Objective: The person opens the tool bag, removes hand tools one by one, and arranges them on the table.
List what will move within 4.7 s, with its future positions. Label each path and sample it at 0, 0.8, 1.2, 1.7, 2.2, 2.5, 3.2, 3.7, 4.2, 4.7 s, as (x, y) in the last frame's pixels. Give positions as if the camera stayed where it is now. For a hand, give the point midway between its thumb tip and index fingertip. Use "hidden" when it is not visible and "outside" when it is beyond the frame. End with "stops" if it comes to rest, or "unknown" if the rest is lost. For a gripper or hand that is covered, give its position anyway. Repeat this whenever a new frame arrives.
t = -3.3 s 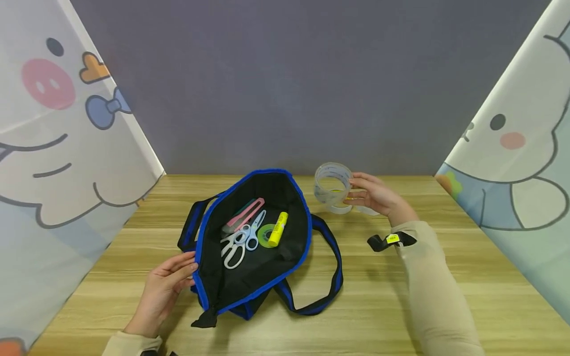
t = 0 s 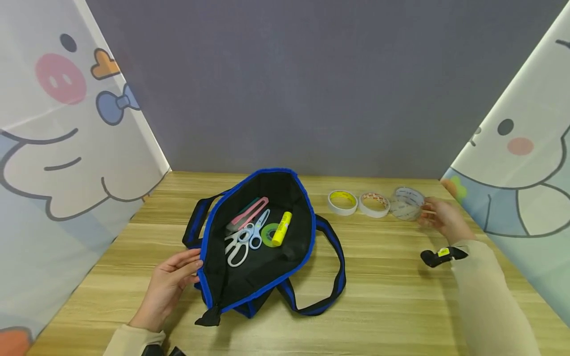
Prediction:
yellow glue stick: (281, 228) (281, 228) (281, 228) (281, 228) (281, 228) (279, 229) (279, 228) (276, 223) (275, 212) (277, 201)

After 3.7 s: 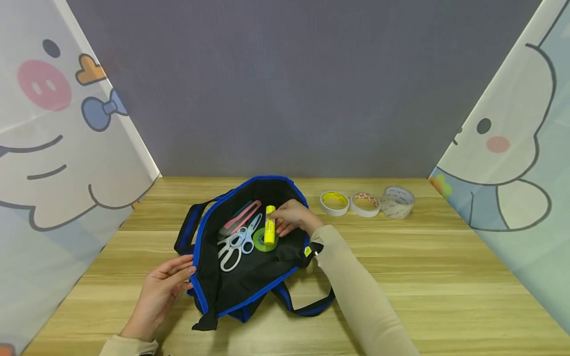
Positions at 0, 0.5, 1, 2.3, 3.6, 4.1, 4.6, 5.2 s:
yellow glue stick: (270, 225) (268, 215) (271, 204) (283, 198) (358, 195) (404, 203) (428, 207) (426, 201)
right hand: (266, 221) (266, 206) (271, 197) (285, 189) (362, 188) (415, 198) (442, 202) (439, 198)

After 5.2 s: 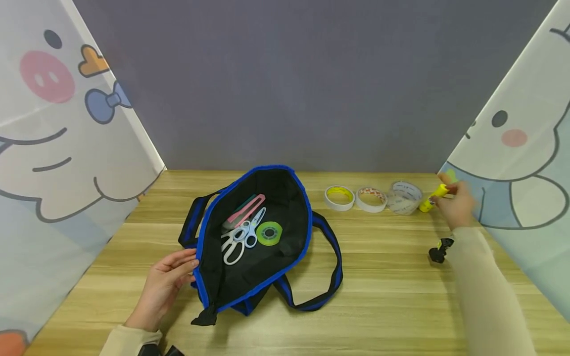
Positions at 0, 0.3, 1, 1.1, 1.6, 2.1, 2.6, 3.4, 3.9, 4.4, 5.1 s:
small green tape roll: (269, 233) (269, 233) (269, 233) (269, 233) (269, 233) (269, 233) (269, 233) (269, 233) (269, 233) (267, 230) (273, 213)
right hand: (448, 194) (443, 191) (444, 177) (434, 172) (356, 173) (287, 186) (266, 197) (262, 221) (267, 232) (266, 227) (276, 207)

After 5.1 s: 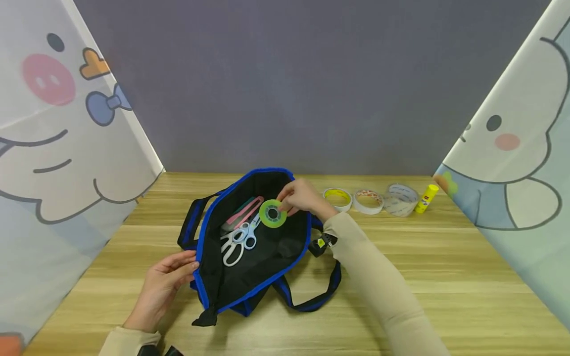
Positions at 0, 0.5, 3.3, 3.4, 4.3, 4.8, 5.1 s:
small green tape roll: (273, 214) (296, 201) (444, 211) (444, 211) (435, 210) stops
right hand: (275, 208) (305, 195) (460, 219) (460, 218) unknown

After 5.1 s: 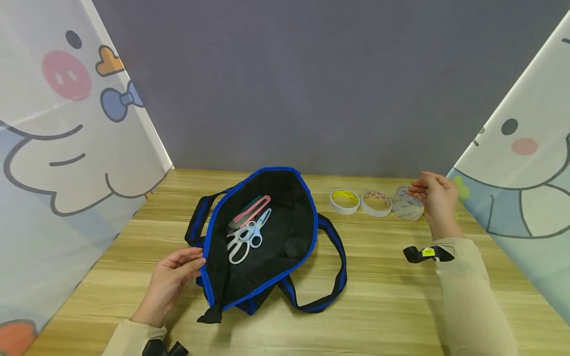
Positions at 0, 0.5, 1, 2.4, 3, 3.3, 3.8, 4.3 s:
light blue scissors: (257, 229) (257, 229) (257, 229) (256, 228) (256, 229) (255, 229) (259, 228) (266, 221)
right hand: (427, 173) (359, 161) (279, 173) (252, 238) (254, 239) (254, 240) (257, 237) (264, 229)

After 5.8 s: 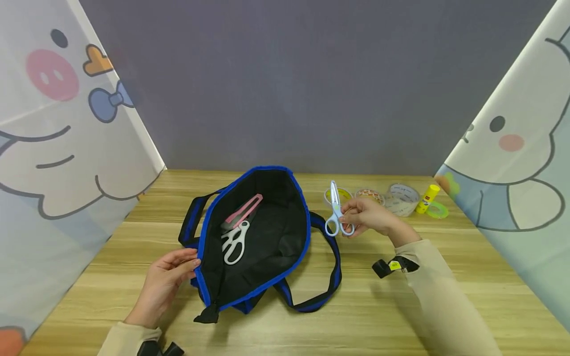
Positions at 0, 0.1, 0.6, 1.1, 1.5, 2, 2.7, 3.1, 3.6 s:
light blue scissors: (338, 213) (343, 214) (358, 223) (355, 234) (353, 236) stops
right hand: (342, 221) (348, 223) (363, 233) (360, 243) (361, 245) (364, 247) (329, 230) (285, 222) (252, 221)

